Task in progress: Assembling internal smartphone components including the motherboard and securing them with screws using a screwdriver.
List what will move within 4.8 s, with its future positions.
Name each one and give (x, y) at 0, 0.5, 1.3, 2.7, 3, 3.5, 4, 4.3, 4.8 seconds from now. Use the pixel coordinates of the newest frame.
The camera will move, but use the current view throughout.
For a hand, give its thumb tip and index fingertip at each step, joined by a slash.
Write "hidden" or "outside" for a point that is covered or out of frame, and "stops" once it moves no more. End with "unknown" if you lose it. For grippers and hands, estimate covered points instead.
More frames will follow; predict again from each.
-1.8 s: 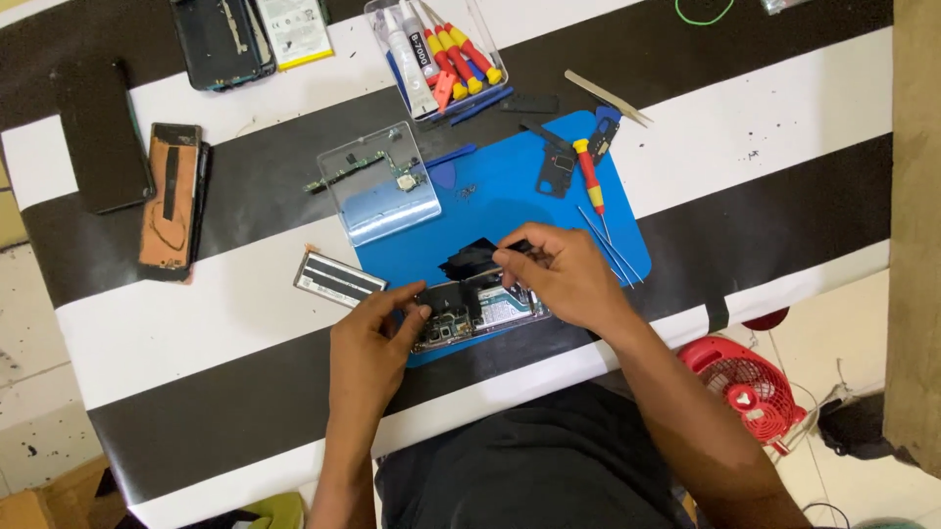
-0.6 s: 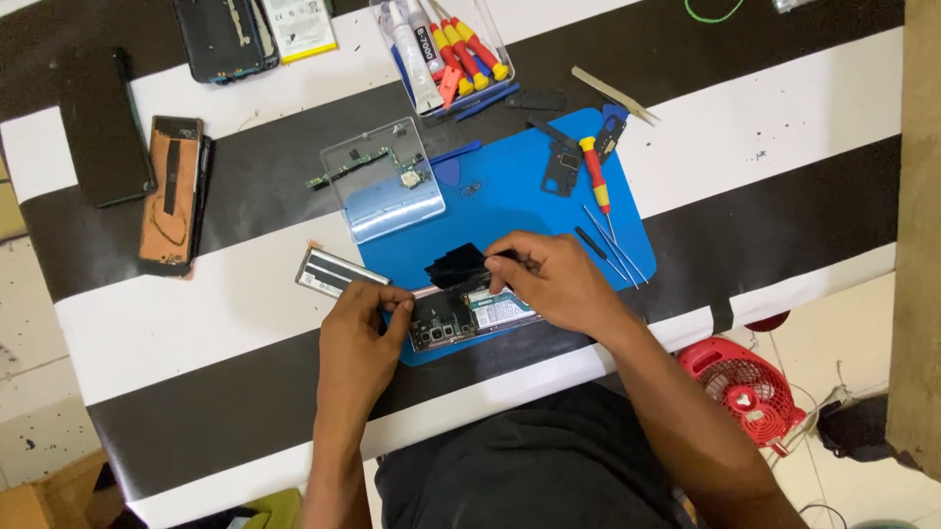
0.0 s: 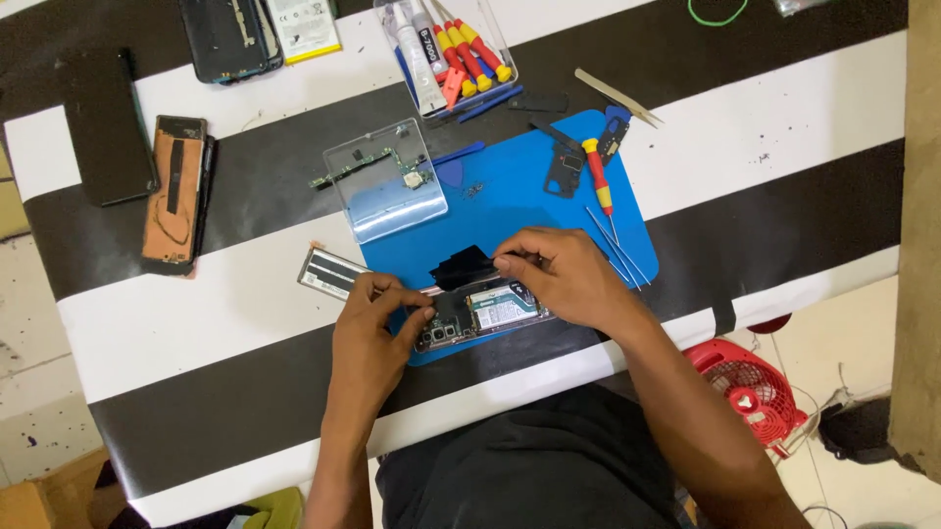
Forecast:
left hand: (426, 309)/(428, 303) (425, 308)/(425, 302) (442, 308)/(463, 293) (409, 313)/(410, 285) (410, 313)/(411, 290) (418, 308)/(409, 289) (415, 305)/(410, 293) (407, 311)/(409, 291) (414, 313)/(410, 291)
right hand: (501, 254)/(489, 258) (503, 253)/(491, 255) (502, 247)/(491, 228) (450, 321)/(441, 305) (446, 323)/(434, 309) stops

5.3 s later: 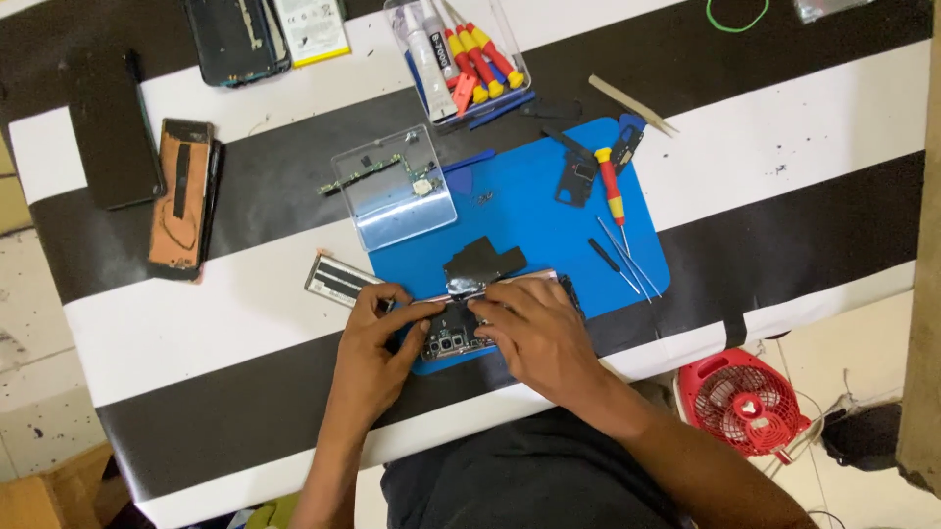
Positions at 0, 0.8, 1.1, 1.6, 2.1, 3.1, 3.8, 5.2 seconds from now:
right hand: (482, 326)/(474, 309) (479, 339)/(470, 313) (480, 338)/(469, 315) (490, 344)/(467, 326) (494, 346)/(461, 323) (466, 323)/(460, 320) (467, 328)/(457, 327) (446, 348)/(437, 314)

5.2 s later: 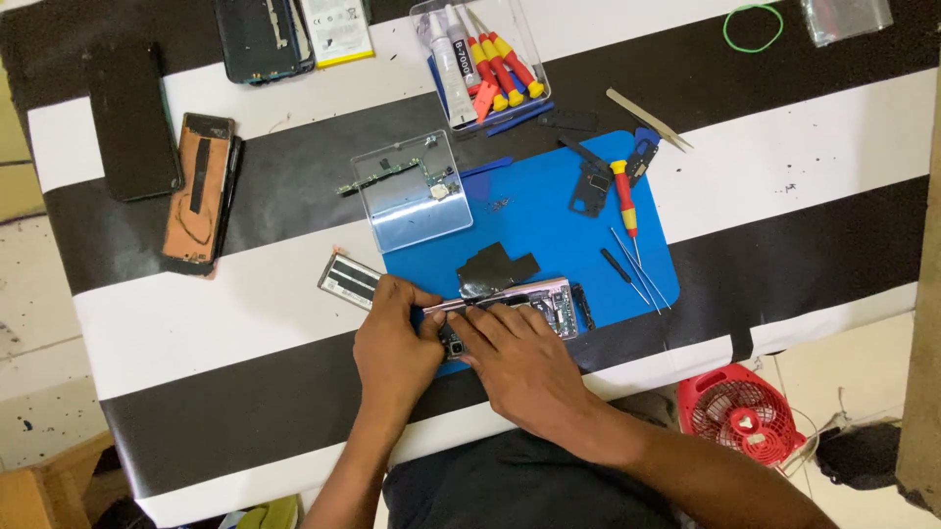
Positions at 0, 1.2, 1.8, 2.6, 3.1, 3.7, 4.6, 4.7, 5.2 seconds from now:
left hand: (440, 311)/(437, 306) (483, 309)/(447, 303) (482, 307)/(446, 304) (504, 325)/(507, 306) (508, 325)/(506, 305) (500, 321)/(504, 308) stops
right hand: (458, 354)/(450, 320) (533, 330)/(520, 305) (494, 376)/(483, 349) (541, 329)/(533, 298) (535, 332)/(529, 297) (536, 335)/(526, 300) (549, 319)/(545, 298) (547, 319)/(544, 296) (514, 339)/(510, 302)

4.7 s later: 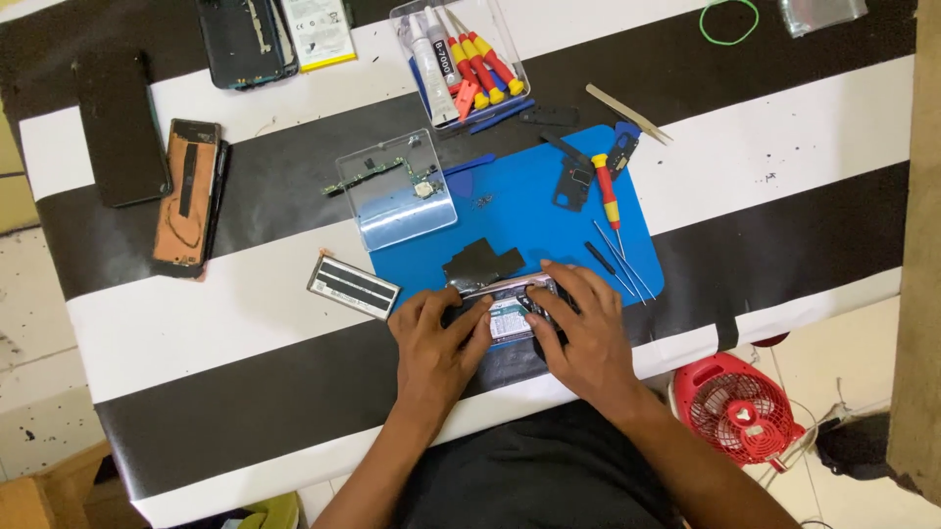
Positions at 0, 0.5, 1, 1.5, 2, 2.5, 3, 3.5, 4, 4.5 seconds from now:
black plastic motherboard cover: (573, 184) (573, 184) (573, 184) (573, 184) (573, 184) (573, 184) (573, 187) (562, 211) stops
left hand: (483, 313)/(491, 305) (479, 311)/(485, 304) (489, 318)/(489, 305) (491, 315)/(486, 312) (475, 324)/(484, 310) (468, 343)/(482, 325) (452, 331)/(474, 323) (456, 328)/(477, 319) (456, 331)/(473, 314) (454, 330)/(471, 314)
right hand: (530, 314)/(526, 292) (497, 334)/(493, 298) (550, 308)/(540, 293) (533, 313)/(524, 295) (579, 300)/(565, 293) (578, 208)/(589, 174) (575, 209)/(576, 178) (585, 218)/(572, 215) (571, 334)/(561, 264) (579, 332)/(580, 258)

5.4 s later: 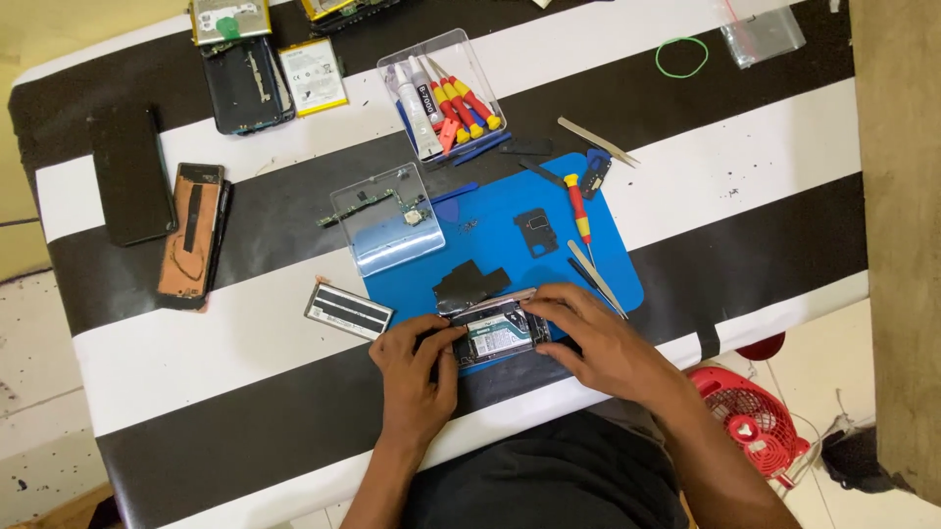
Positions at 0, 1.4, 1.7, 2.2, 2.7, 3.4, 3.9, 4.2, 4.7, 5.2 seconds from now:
left hand: (444, 346)/(460, 331) (470, 339)/(475, 310) (481, 340)/(482, 313) (478, 342)/(480, 316) (480, 342)/(477, 311) stops
right hand: (542, 352)/(524, 306) (540, 350)/(527, 318) (531, 360)/(520, 319) (544, 332)/(523, 303) (553, 332)/(549, 299) (535, 327)/(537, 292) (537, 332)/(522, 298) (536, 333)/(522, 300) (546, 338)/(527, 303) (542, 336)/(532, 303)

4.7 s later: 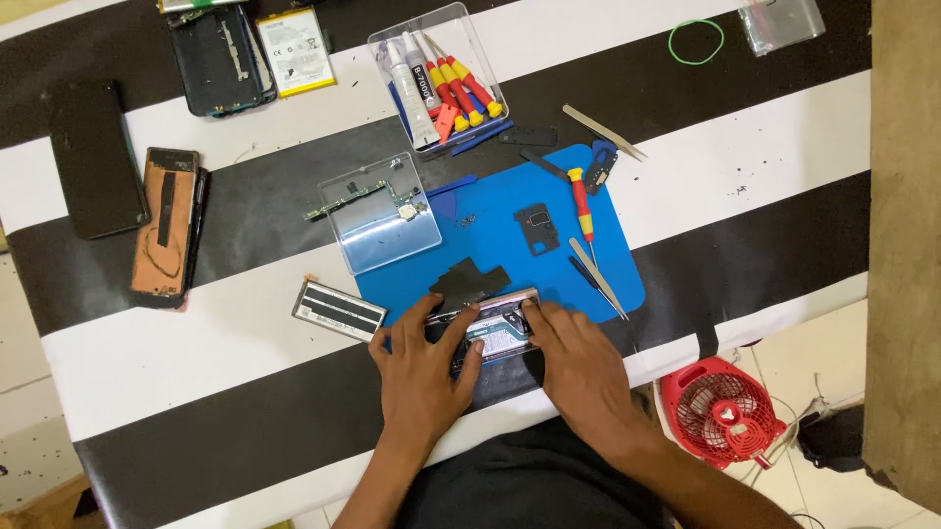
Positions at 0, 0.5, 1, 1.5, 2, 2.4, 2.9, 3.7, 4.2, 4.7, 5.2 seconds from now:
right hand: (544, 340)/(525, 304) (541, 339)/(531, 305) (535, 337)/(528, 309) (537, 322)/(538, 277) (540, 329)/(541, 272) (536, 320)/(539, 276) (527, 311)/(540, 273) (526, 304)/(531, 281) (528, 316)/(538, 269) (526, 327)/(550, 255) (532, 335)/(533, 296)

